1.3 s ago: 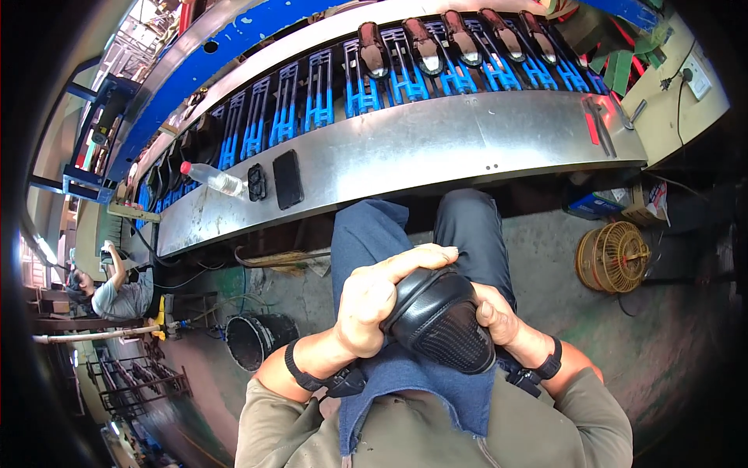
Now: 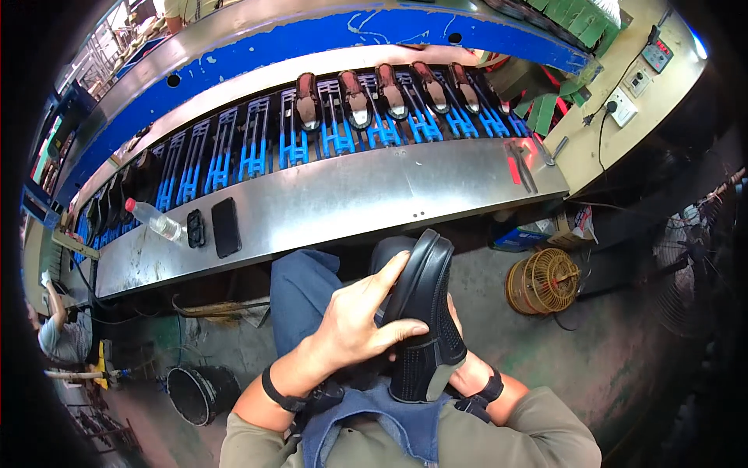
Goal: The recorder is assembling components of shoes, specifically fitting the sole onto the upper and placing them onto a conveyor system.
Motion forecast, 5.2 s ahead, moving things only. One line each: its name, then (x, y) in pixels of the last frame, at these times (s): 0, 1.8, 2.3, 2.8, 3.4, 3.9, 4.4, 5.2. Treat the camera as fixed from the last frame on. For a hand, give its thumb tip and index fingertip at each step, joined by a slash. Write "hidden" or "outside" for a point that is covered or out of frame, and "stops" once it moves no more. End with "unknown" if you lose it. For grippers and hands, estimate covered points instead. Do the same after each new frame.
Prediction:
black shoe upper on a green last: (432, 328) (311, 363) (322, 345) (342, 295) (358, 299) (349, 257) (342, 218) (346, 272)
black rubber sole: (409, 287) (298, 300) (310, 291) (364, 264) (358, 296) (366, 299) (351, 239) (349, 306)
left hand: (423, 329)/(406, 250) (303, 314)/(272, 256) (309, 293)/(288, 249) (312, 250)/(336, 252) (337, 237)/(349, 242) (377, 360)/(381, 350) (354, 267)/(348, 259) (367, 339)/(355, 268)
right hand: (447, 286)/(404, 278) (331, 324)/(302, 273) (330, 331)/(321, 271) (381, 349)/(340, 328) (362, 229)/(356, 238) (407, 348)/(402, 331) (362, 265)/(367, 244) (369, 314)/(353, 304)

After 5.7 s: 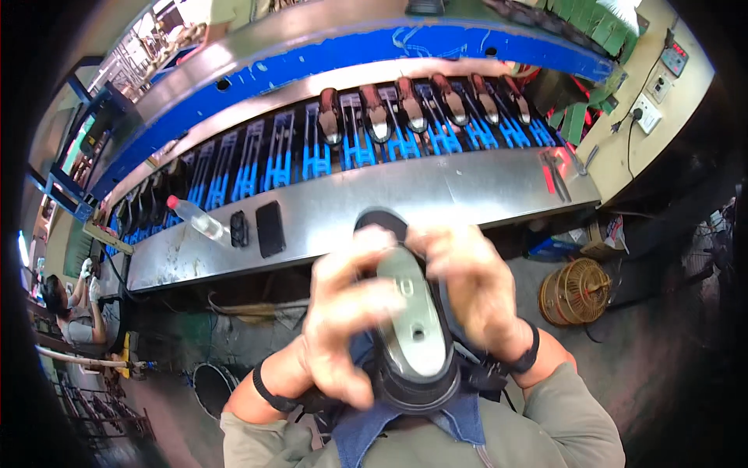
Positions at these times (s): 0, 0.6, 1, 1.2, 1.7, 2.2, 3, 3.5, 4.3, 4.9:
black shoe upper on a green last: (409, 316) (388, 291) (441, 238) (424, 230) (281, 164) (264, 134) (264, 134) (264, 134) (264, 134) hidden
black rubber sole: (415, 400) (381, 259) (450, 272) (440, 254) (286, 187) (266, 152) (266, 152) (266, 152) hidden hidden
black shoe upper on a green last: (328, 115) (328, 115) (328, 115) (328, 115) (337, 135) (364, 140) (424, 194) (468, 293) (461, 299) (425, 341)
black rubber sole: (425, 6) (425, 6) (425, 6) (425, 6) (425, 6) (425, 6) (413, 23) (337, 308) (342, 321) (376, 313)
left hand: (387, 334)/(372, 246) (392, 288)/(365, 260) (402, 313)/(396, 294) (442, 304)/(418, 258) (291, 151)/(274, 149) (337, 162)/(332, 135) (415, 67)/(412, 51) (387, 344)/(382, 336) (279, 268)/(329, 267) (346, 282)/(397, 285)
right hand: (480, 272)/(429, 225) (404, 288)/(406, 257) (516, 247)/(497, 239) (484, 219)/(465, 224) (322, 144)/(329, 129) (421, 171)/(410, 162) (442, 224)/(450, 203) (436, 245)/(436, 222) (491, 283)/(448, 295) (454, 332)/(409, 341)

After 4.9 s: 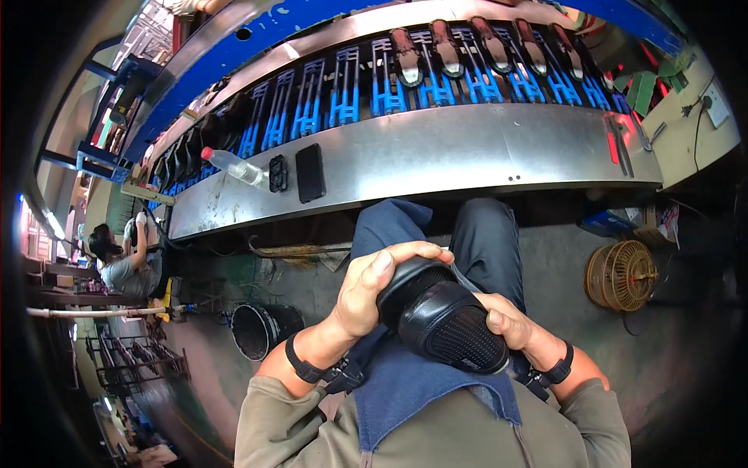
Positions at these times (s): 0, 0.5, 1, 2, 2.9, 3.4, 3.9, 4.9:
black shoe upper on a green last: (453, 330) (461, 317) (464, 313) (513, 282) (467, 249) (367, 307) (405, 315) (430, 268)
black rubber sole: (407, 284) (421, 286) (423, 288) (463, 260) (437, 212) (377, 242) (405, 257) (433, 258)
left hand: (373, 249)/(436, 253) (393, 271)/(447, 261) (402, 278)/(448, 266) (475, 318)/(447, 238) (459, 287)/(420, 203) (341, 275)/(392, 234) (394, 258)/(373, 208) (403, 179)/(426, 187)
right hand: (491, 314)/(443, 311) (495, 311)/(445, 304) (494, 311)/(449, 309) (523, 274)/(476, 271) (505, 256)/(464, 242) (392, 280)/(388, 221) (407, 271)/(399, 224) (445, 179)/(433, 192)

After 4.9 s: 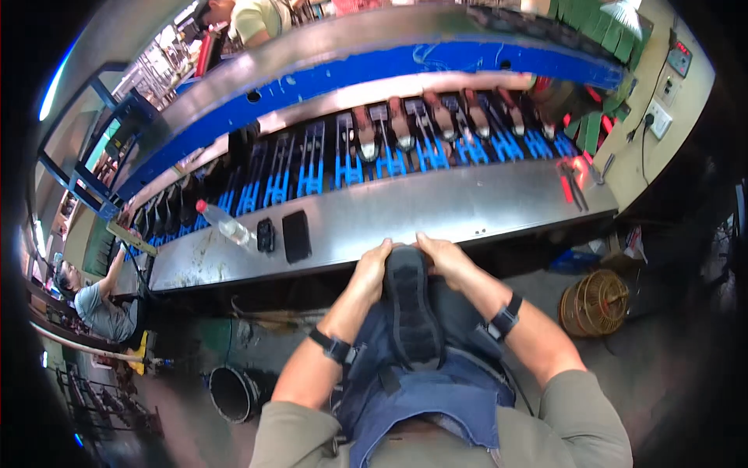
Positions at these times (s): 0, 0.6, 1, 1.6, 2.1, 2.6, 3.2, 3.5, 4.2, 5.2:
black shoe upper on a green last: (411, 310) (416, 298) (424, 289) (429, 318) (388, 256) (402, 304) (404, 291) (465, 312) (306, 149) hidden
black rubber sole: (411, 307) (423, 344) (429, 314) (428, 351) (377, 257) (394, 266) (398, 257) (464, 297) (309, 161) hidden
black shoe upper on a green last: (365, 132) (365, 132) (365, 132) (365, 132) (365, 132) (365, 132) (365, 132) (365, 132) (355, 145) (471, 277)
left hand: (383, 237)/(402, 243) (415, 361)/(418, 347) (416, 269)/(411, 260) (411, 303)/(400, 264) (360, 242)/(358, 217) (404, 301)/(366, 264) (386, 272)/(357, 247) (429, 356)/(420, 321) (316, 150)/(296, 154) (547, 59)/(549, 37)
right hand: (419, 235)/(409, 248) (439, 357)/(438, 339) (421, 270)/(428, 254) (427, 291)/(410, 273) (413, 230)/(416, 198) (409, 312)/(421, 275) (431, 309)/(430, 281) (532, 287)/(509, 287) (360, 156)/(380, 142) (482, 276)/(445, 285)

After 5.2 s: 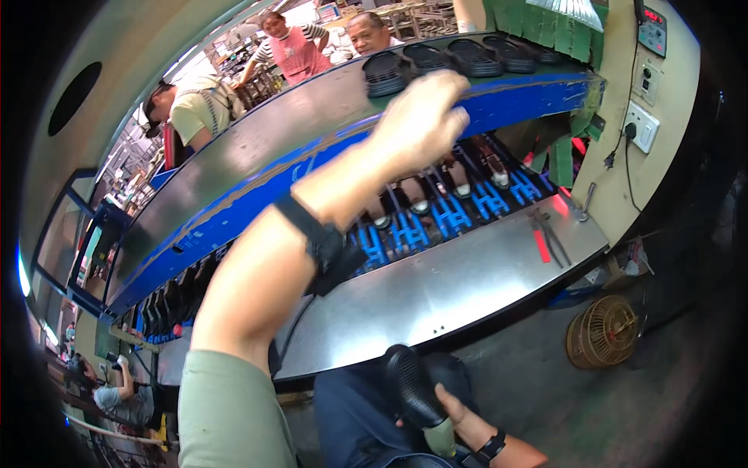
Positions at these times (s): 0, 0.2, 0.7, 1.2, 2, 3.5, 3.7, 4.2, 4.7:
black shoe upper on a green last: (418, 395) (418, 394) (455, 393) (394, 427) (354, 463) outside outside outside outside
black rubber sole: (428, 58) (427, 62) (368, 313) (347, 423) (303, 453) outside outside (366, 448) (375, 436)
left hand: (464, 116)/(462, 79) (438, 77)/(429, 57) (389, 420)/(378, 416) (332, 389)/(306, 370) (264, 411)/(305, 403) outside/(358, 461) outside/(334, 462) outside/(343, 437) (365, 464)/(360, 425)
right hand: (438, 382)/(401, 395) (437, 387)/(401, 401) (468, 358)/(429, 382) (441, 378)/(402, 398) (416, 430)/(388, 422) outside/(386, 466) outside/(385, 459) (437, 431)/(392, 423) (438, 419)/(393, 426)

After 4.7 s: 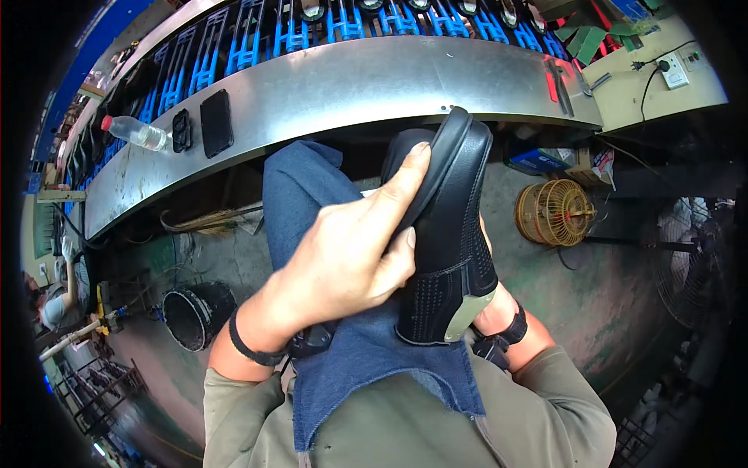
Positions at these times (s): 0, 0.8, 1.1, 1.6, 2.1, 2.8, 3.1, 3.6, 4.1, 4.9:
black shoe upper on a green last: (451, 240) (302, 266) (322, 272) (330, 281) (333, 266) (348, 191) (377, 199) (372, 154) (372, 127) (378, 206)
black rubber sole: (432, 175) (312, 184) (335, 195) (328, 207) (336, 200) (359, 232) (378, 196) (396, 207) (382, 140) (379, 218)
left hand: (397, 238)/(415, 150) (261, 228)/(318, 174) (320, 233)/(265, 130) (321, 212)/(278, 141) (306, 179)/(293, 142) (299, 180)/(319, 170) (365, 129)/(372, 132) (393, 249)/(395, 225) (374, 154)/(364, 135) (360, 174)/(378, 131)
right hand: (468, 193)/(414, 193) (330, 234)/(326, 157) (339, 234)/(320, 147) (341, 232)/(319, 164) (354, 251)/(344, 171) (345, 171)/(334, 144) (383, 119)/(378, 134) (426, 241)/(422, 210) (385, 155)/(391, 123) (403, 158)/(367, 144)

